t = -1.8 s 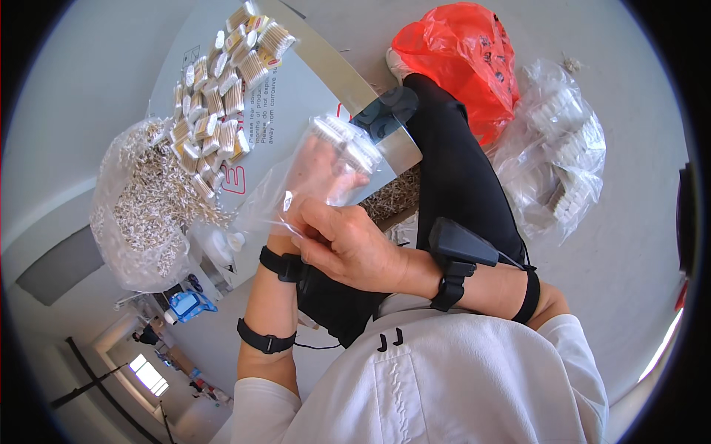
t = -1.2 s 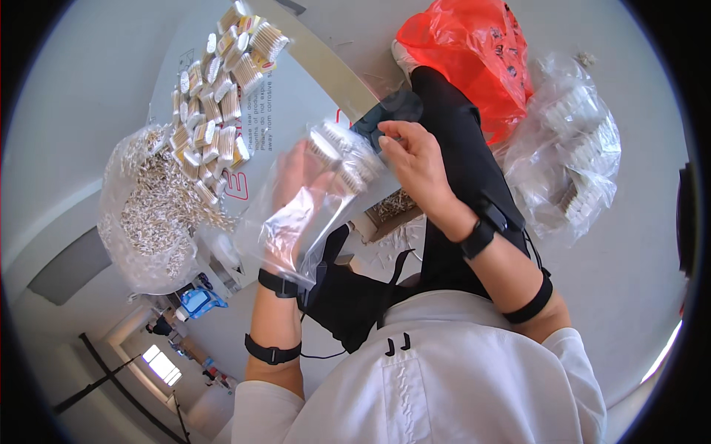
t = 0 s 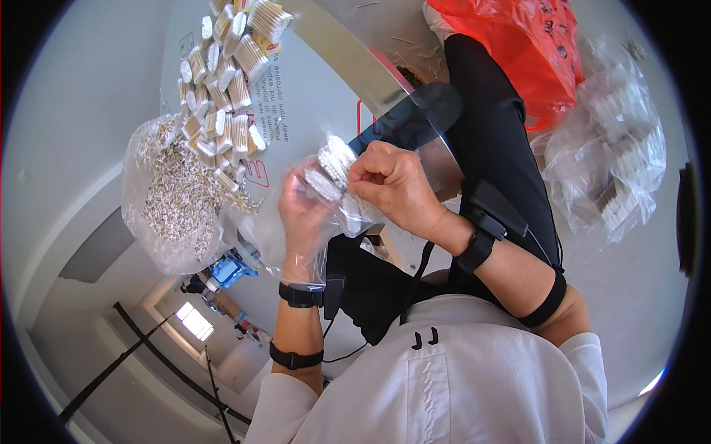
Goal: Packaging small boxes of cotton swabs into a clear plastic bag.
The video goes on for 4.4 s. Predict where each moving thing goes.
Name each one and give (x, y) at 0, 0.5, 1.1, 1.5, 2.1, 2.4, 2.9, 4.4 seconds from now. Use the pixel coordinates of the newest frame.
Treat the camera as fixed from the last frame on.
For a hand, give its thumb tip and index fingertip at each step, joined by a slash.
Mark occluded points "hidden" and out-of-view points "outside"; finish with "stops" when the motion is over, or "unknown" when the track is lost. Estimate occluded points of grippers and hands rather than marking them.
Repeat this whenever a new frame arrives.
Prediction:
clear plastic zip bag: (311, 205) (314, 201) (328, 198) (327, 193) (337, 189) (331, 193) (315, 221) (326, 212)
left hand: (340, 198)/(313, 160) (346, 186)/(320, 150) (363, 196)/(355, 188) (365, 184)/(359, 171) (381, 176)/(383, 167) (375, 184)/(366, 174) (252, 228)/(266, 220) (260, 133)/(255, 122)
right hand: (354, 186)/(358, 179) (376, 159)/(376, 154) (355, 296)/(350, 282) (345, 305)/(328, 293) (343, 304)/(340, 300) (351, 296)/(349, 298) (378, 278)/(363, 285) (407, 271)/(385, 277)

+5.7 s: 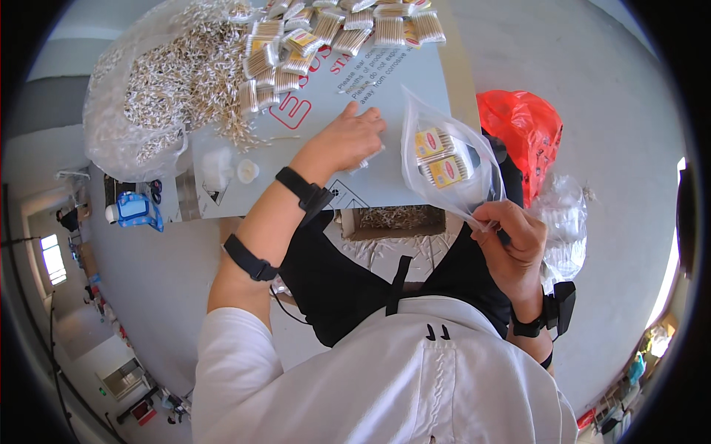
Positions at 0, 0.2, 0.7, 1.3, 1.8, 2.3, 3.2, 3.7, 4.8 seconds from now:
clear plastic zip bag: (448, 161) (451, 162) (443, 163) (444, 161) (443, 167) (459, 192) (440, 163) (435, 155) (451, 150)
small pack of cotton swabs: (355, 165) (355, 165) (356, 162) (355, 149) (371, 125) (492, 166) (462, 178) (466, 171) hidden
small pack of cotton swabs: (372, 144) (367, 137) (367, 145) (368, 136) (372, 124) (432, 111) (441, 156) (444, 140) (452, 154)
left hand: (366, 144)/(370, 146) (333, 141)/(336, 128) (356, 140)/(362, 133) (359, 148)/(345, 158) (384, 132)/(370, 135) (437, 173)/(410, 123) (451, 173)/(447, 152) (433, 137)/(425, 131) (415, 143)/(402, 113)
right hand: (485, 224)/(483, 219) (486, 226)/(482, 221) (464, 245)/(478, 231) (472, 230)/(479, 223) (474, 198)/(505, 156) (481, 153)/(482, 167) (455, 204)/(483, 150) (446, 193)/(471, 157) (469, 187)/(468, 169)

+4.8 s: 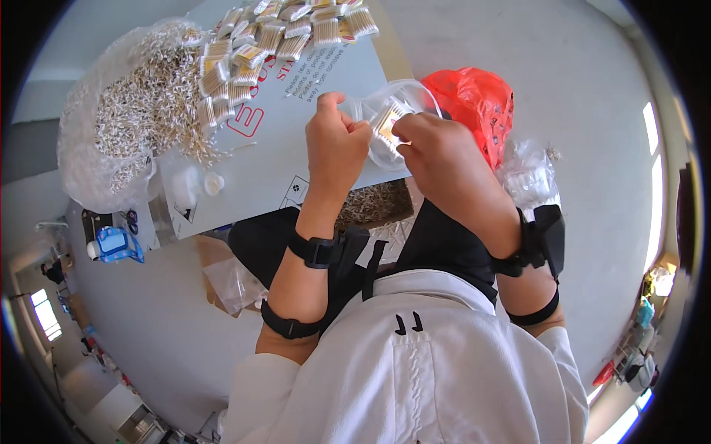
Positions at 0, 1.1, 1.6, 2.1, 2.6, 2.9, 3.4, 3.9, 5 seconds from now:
clear plastic zip bag: (389, 120) (400, 124) (393, 128) (398, 136) (379, 135) (382, 127) (376, 131) (381, 132) (377, 109)
small pack of cotton swabs: hidden hidden hidden (401, 147) (389, 143) (390, 141) hidden hidden (389, 124)
small pack of cotton swabs: (390, 123) hidden hidden (388, 121) (374, 116) (376, 116) hidden hidden (372, 108)
left hand: (357, 123)/(341, 99) (372, 120)/(360, 84) (344, 111)/(331, 87) (364, 136)/(363, 118) (356, 124)/(357, 109) (346, 133)/(348, 123) (388, 134)/(379, 119) (387, 143)/(378, 122) (261, 64)/(239, 53)
right hand: (410, 147)/(405, 130) (386, 130)/(386, 127) (403, 142)/(396, 142) (425, 98)/(397, 89) (434, 103)/(417, 85) (410, 197)/(407, 179) (365, 212)/(368, 199) (368, 228)/(373, 216) (439, 189)/(435, 164)

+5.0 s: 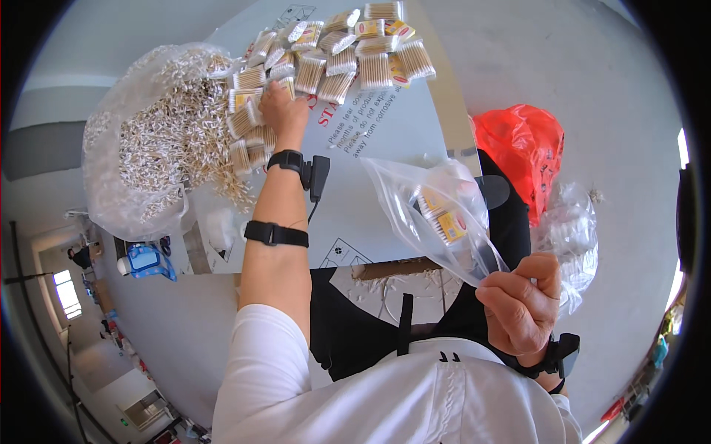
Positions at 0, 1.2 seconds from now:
small pack of cotton swabs: (283, 89) (313, 118)
left hand: (302, 97)/(277, 83) (329, 133)/(311, 124)
right hand: (485, 302)/(487, 288) (484, 254)/(501, 225)

